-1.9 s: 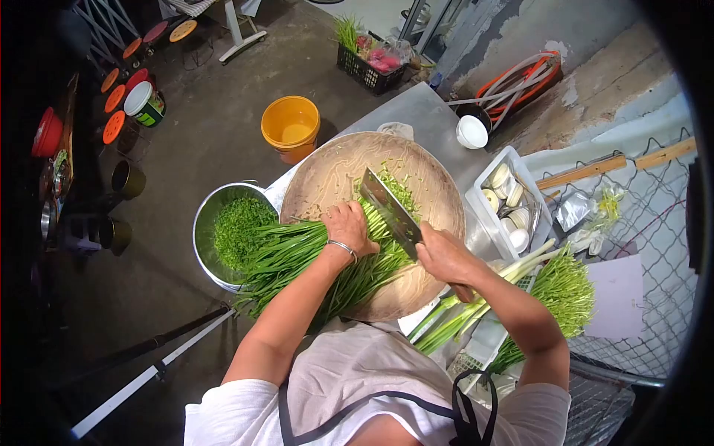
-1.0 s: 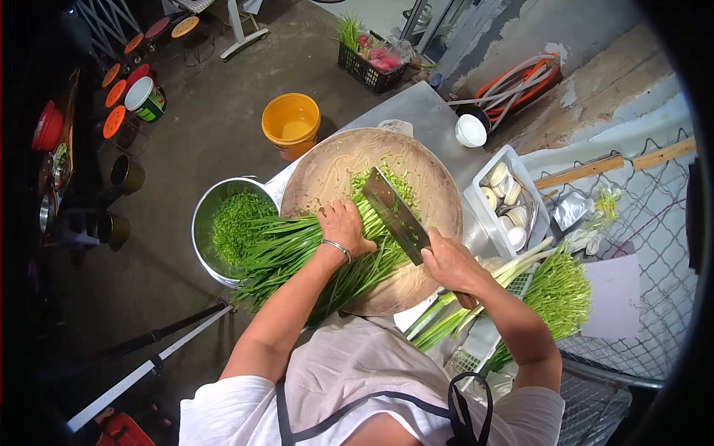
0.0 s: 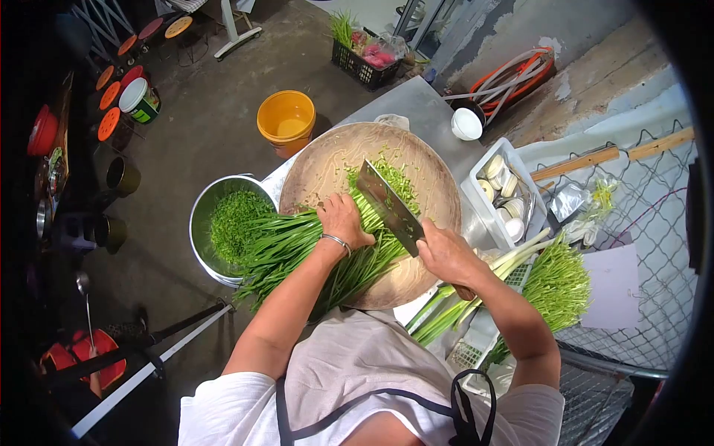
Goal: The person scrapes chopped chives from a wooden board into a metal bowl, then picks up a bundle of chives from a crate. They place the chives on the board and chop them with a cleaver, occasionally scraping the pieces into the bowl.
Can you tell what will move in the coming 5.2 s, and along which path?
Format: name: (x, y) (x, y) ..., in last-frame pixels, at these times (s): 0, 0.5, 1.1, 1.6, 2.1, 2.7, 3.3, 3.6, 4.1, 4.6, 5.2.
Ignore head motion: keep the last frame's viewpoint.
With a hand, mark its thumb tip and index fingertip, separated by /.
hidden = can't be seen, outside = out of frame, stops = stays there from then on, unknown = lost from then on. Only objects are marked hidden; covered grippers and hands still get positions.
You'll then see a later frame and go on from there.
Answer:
cleaver with wooden handle: (398, 215) (366, 193) (421, 175) (454, 285) (414, 278) (402, 263) (377, 209) (383, 203) (388, 213) (385, 222) (388, 229)
bundle of long green chives: (316, 248) (312, 248) (336, 248) (342, 253) (329, 250) (308, 251) (300, 248) (303, 244) (306, 245) stops
left hand: (369, 239)/(345, 206) (369, 239)/(348, 206) (373, 225)/(351, 193) (371, 231)/(340, 172) (362, 238)/(346, 184) (350, 244)/(323, 189) (347, 243)/(331, 192) (347, 244)/(330, 192) (348, 243)/(330, 192) (347, 246)/(328, 194) (353, 243)/(335, 188)
right hand: (420, 242)/(428, 233) (382, 222)/(389, 214) (441, 205)/(443, 193) (480, 311)/(483, 303) (436, 306)/(438, 300) (432, 289)/(433, 282) (411, 240)/(409, 233) (409, 233)/(413, 227) (408, 243)/(413, 238) (402, 254)/(407, 251) (399, 259)/(405, 253)

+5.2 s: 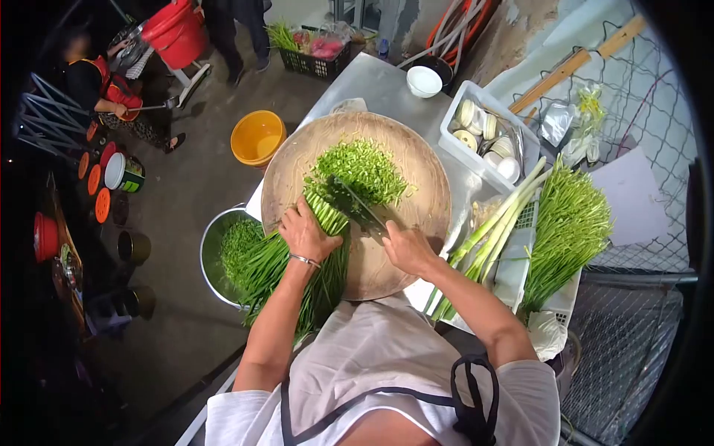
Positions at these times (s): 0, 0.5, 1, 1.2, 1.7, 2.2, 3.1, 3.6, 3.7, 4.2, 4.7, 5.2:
cleaver with wooden handle: (366, 214) (432, 209) (430, 213) (433, 201) (423, 200) (374, 210) (352, 200) (360, 209) (355, 205) (342, 193) (339, 202) (345, 197)
left hand: (338, 239)/(302, 193) (350, 239)/(313, 190) (349, 237)/(315, 189) (349, 237)/(315, 189) (350, 237)/(309, 188) (348, 235)/(313, 202) (341, 244)/(292, 199) (347, 244)/(306, 204) (347, 243)/(307, 205) (345, 243)/(310, 211) stops
right hand: (386, 240)/(391, 232) (463, 232)/(467, 223) (458, 230)/(462, 223) (466, 210)/(468, 204) (452, 214)/(455, 205) (409, 234)/(412, 219) (379, 224)/(384, 212) (393, 233)/(397, 218) (387, 226)/(390, 213) (370, 215)/(375, 202) (366, 223)/(370, 211) (376, 222)/(381, 209)

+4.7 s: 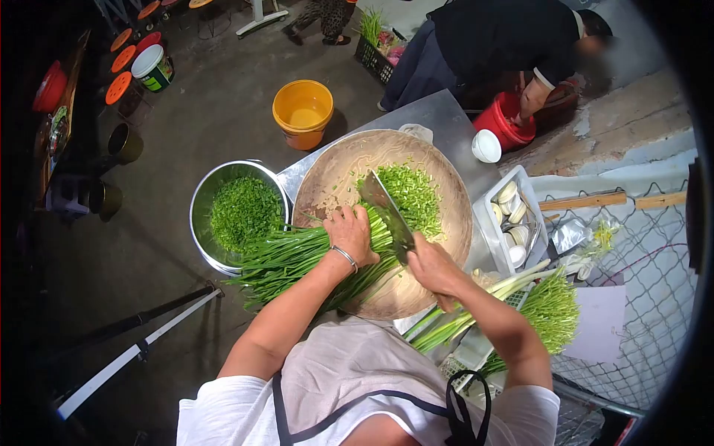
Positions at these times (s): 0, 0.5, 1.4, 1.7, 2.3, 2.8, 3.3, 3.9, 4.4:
cleaver with wooden handle: (393, 223) (412, 226) (387, 211) (415, 223) (388, 216) (418, 235) (383, 214) (407, 240) (380, 213)
right hand: (410, 254)/(415, 244) (430, 262)/(436, 252) (403, 244)/(410, 236) (435, 259)/(442, 249) (402, 252)/(410, 246) (436, 272)/(444, 261) (394, 252)/(400, 245) (425, 271)/(433, 261) (396, 247)/(402, 242)

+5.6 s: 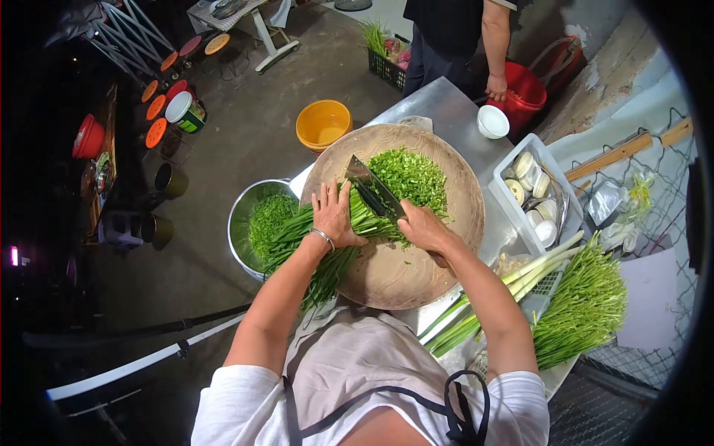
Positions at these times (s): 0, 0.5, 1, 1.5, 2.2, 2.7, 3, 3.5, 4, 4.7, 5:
cleaver with wooden handle: (380, 195) (394, 218) (376, 220) (388, 235) (461, 249) (459, 243) (453, 241) (449, 240) (444, 233) (389, 242) (384, 232)
bundle of long green chives: (321, 237) (314, 256) (312, 254) (315, 250) stops
left hand: (361, 243)/(344, 181) (354, 260)/(338, 204) (359, 265)/(337, 205) (362, 261)/(342, 202) (368, 255)/(346, 196) (367, 255)/(347, 195) unknown
right hand: (401, 221)/(405, 211) (418, 250)/(424, 238) (390, 255)/(396, 249) (398, 272)/(406, 264) (458, 270)/(462, 264) (455, 261)/(461, 257) (447, 261)/(453, 257) (440, 258)/(455, 255) (432, 256)/(447, 253) (402, 281)/(415, 272) (399, 265)/(409, 255)

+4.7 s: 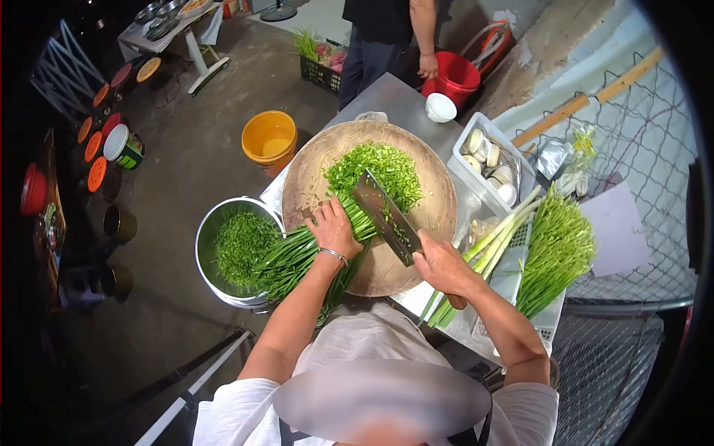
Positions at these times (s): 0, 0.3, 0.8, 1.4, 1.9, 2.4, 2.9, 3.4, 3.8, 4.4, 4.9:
cleaver with wooden handle: (394, 224) (384, 218) (369, 204) (351, 200) (374, 214) (353, 202) (374, 220) (354, 207) (366, 223) (356, 209) (337, 213)
bundle of long green chives: (312, 248) (312, 251) (311, 254) (308, 255) (311, 258) (310, 260) (310, 261) stops
left hand: (356, 245)/(331, 197) (355, 244)/(332, 199) (354, 249)/(320, 200) (354, 247)/(326, 205) (352, 245)/(326, 208) (355, 246)/(325, 204) (355, 253)/(322, 211) (354, 251)/(315, 211) (349, 256)/(319, 223) (346, 258)/(313, 221) (348, 258)/(319, 223)
right hand: (417, 255)/(424, 245) (408, 243)/(412, 232) (390, 231)/(393, 220) (373, 232)/(379, 222) (402, 240)/(407, 227) (373, 236)/(377, 225) (402, 241)/(406, 231) (376, 232)/(378, 221) (395, 245)/(397, 232) (383, 234)/(385, 222) (366, 243)/(370, 233)

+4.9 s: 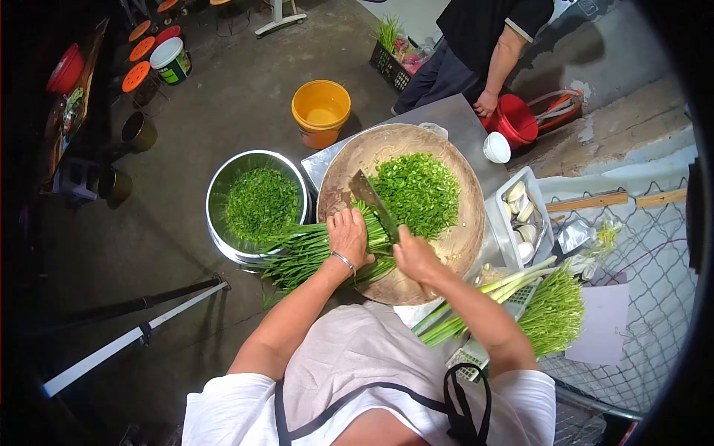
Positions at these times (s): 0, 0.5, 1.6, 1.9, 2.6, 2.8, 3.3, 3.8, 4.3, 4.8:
cleaver with wooden handle: (379, 210) (405, 202) (416, 217) (418, 230) (416, 235) (399, 221) (414, 225) (393, 214) stops
bundle of long green chives: (327, 246) (351, 238) (346, 245) (345, 246) (343, 249) (341, 247) (340, 250) (341, 251) (347, 264) (349, 274)
left hand: (370, 256)/(357, 212) (388, 244)/(379, 198) (382, 255)/(369, 208) (381, 255)/(371, 214) (379, 260)/(366, 212) (377, 258)/(367, 213) (374, 262)/(361, 215) (375, 266)/(361, 215) (376, 271)/(377, 239) (384, 290)/(388, 243)
right hand: (396, 250)/(403, 242) (420, 237)/(427, 229) (436, 248)/(441, 239) (438, 257)/(443, 248) (436, 262)/(442, 253) (417, 252)/(423, 243) (434, 256)/(441, 246) (405, 249)/(412, 241) (410, 240)/(413, 231) (410, 239)/(412, 228)

